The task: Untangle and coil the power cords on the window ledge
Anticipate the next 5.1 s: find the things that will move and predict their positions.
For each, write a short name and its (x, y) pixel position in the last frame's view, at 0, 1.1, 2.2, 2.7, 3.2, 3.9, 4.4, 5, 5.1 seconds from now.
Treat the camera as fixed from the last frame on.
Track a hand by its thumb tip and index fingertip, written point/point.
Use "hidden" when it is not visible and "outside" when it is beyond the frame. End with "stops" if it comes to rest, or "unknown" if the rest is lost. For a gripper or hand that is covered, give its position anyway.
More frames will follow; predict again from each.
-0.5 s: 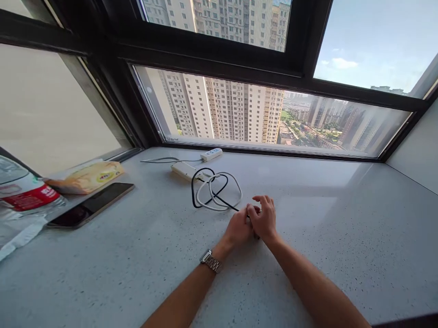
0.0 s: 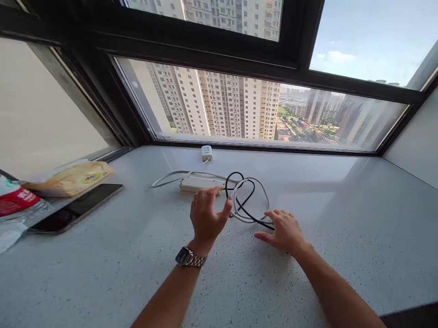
cream power strip with black cord: (201, 186) (203, 187) (209, 194) (209, 195) (210, 197) (212, 199) (219, 198) (211, 196) (211, 195)
left hand: (232, 199)/(226, 191) (240, 203)/(240, 204) (260, 226)/(256, 195) (260, 220)/(257, 194) (257, 216)/(252, 193) (244, 198)/(241, 193) (201, 152)/(201, 155) (313, 189)/(308, 187) (298, 189)/(298, 187)
right hand: (257, 234)/(263, 215) (281, 217)/(278, 204) (263, 213)/(264, 207) (258, 216)/(264, 201) (276, 204)/(273, 192) (263, 218)/(263, 205) (273, 218)/(272, 210) (245, 241)/(239, 219) (239, 247)/(237, 221)

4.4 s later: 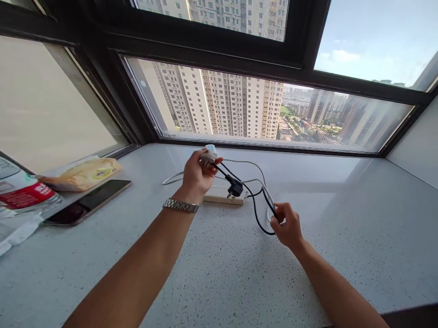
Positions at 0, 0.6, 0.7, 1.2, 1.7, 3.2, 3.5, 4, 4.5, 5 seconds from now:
cream power strip with black cord: (223, 196) (216, 193) (216, 192) (210, 193) (215, 194) stops
left hand: (207, 150)/(206, 153) (315, 189)/(311, 187) (300, 189)/(301, 186) (252, 181)/(254, 176) (257, 220)/(252, 201) (258, 209)/(257, 208) (251, 207)/(249, 208) (247, 206)/(240, 215) stops
right hand: (275, 216)/(274, 209) (248, 238)/(242, 217) (242, 243)/(240, 218) (275, 206)/(277, 195) (281, 201)/(283, 194) (333, 192)/(334, 192) (327, 200)/(330, 194) (334, 196)/(335, 205) (335, 196)/(333, 201) (326, 202)/(325, 204)

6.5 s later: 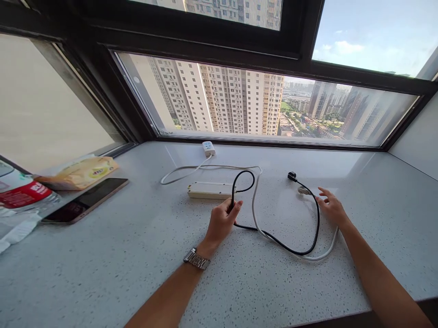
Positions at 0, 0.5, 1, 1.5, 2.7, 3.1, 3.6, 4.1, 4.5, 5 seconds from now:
cream power strip with black cord: (210, 190) (210, 190) (211, 191) (210, 192) (207, 190) (199, 188) (210, 187) (205, 182) (213, 185) (209, 183)
left hand: (241, 202)/(235, 212) (238, 200)/(229, 214) (243, 202)/(235, 215) (246, 205)/(236, 216) (250, 208)/(254, 209) (242, 163)/(263, 169) (121, 148)/(145, 156) (74, 138)/(122, 163) (276, 170)/(273, 188) (270, 164)/(269, 183)
right hand: (316, 196)/(317, 188) (329, 199)/(332, 208) (409, 121)/(399, 136) (282, 158)/(287, 164) (353, 176)/(354, 188) (261, 203)/(269, 209) (240, 226)/(243, 231) (282, 167)/(291, 181) (287, 164)/(287, 176) (258, 183)/(262, 172)

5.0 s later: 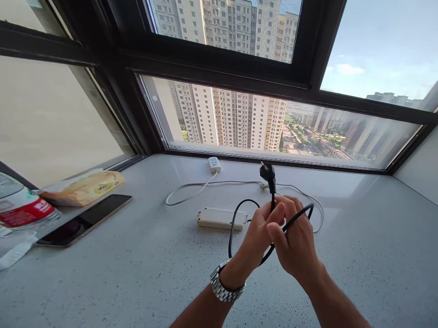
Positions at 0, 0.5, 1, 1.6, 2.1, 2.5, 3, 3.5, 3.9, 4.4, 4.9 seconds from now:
cream power strip with black cord: (221, 219) (218, 220) (196, 222) (219, 226) (273, 240) (290, 237) (266, 198) (264, 233) (259, 230) (264, 224) (270, 223)
left hand: (283, 201)/(279, 217) (303, 249)/(285, 249) (262, 192)/(258, 205) (153, 186)/(134, 206) unknown
right hand: (272, 225)/(272, 204) (298, 202)/(292, 222) (272, 215)/(269, 220) (230, 243)/(233, 243) (291, 203)/(288, 213) (294, 189)/(290, 195) (256, 217)/(250, 202) (247, 233)/(257, 203) (253, 241)/(258, 220) (256, 236)/(255, 220) (270, 233)/(258, 219)

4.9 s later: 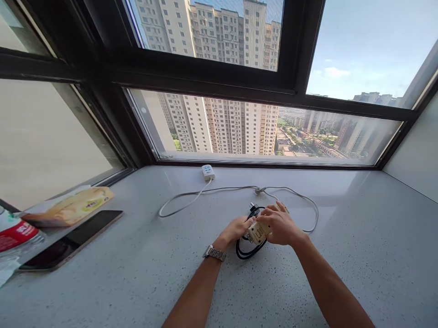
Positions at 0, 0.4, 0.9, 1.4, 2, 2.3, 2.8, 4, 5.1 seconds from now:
cream power strip with black cord: (266, 226) (269, 226) (273, 240) (333, 263) (415, 235) (421, 238) stops
left hand: (256, 218)/(249, 230) (252, 217)/(248, 227) (236, 209)/(235, 223) (240, 214)/(236, 224) (238, 212)/(234, 222) (238, 212)/(234, 223) (244, 242)/(237, 252) (190, 222)/(198, 219) (235, 228)/(232, 244)
right hand: (267, 236)/(254, 224) (249, 250)/(245, 226) (232, 285)/(240, 268) (317, 314)/(310, 309) (378, 228)/(376, 227) (355, 217)/(358, 215) (295, 209)/(302, 203) (270, 258)/(288, 261) (227, 312)/(244, 292)

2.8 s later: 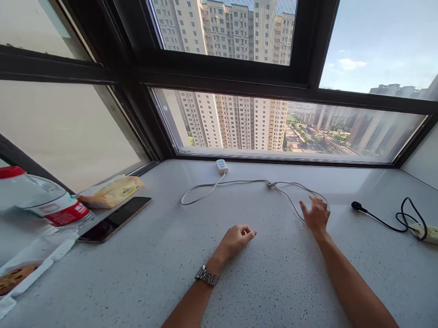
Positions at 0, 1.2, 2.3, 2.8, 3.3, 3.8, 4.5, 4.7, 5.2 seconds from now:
white power strip with grey cord: (222, 167) (222, 166) (222, 166) (231, 172) (247, 176) (264, 179) (266, 182) (280, 196) (305, 223)
left hand: (256, 231)/(249, 240) (207, 209)/(214, 207) (249, 216)/(246, 231) (140, 198)/(132, 222) (259, 208)/(256, 225) (174, 194)/(169, 219) (237, 210)/(232, 232) (152, 190)/(157, 224) (254, 210)/(253, 226)
right hand: (305, 203)/(312, 198) (280, 247)/(297, 251) (241, 289)/(255, 274) (291, 222)/(308, 230) (244, 283)/(260, 272) (307, 212)/(322, 217) (258, 270)/(269, 266) (289, 243)/(306, 244) (275, 209)/(274, 213)

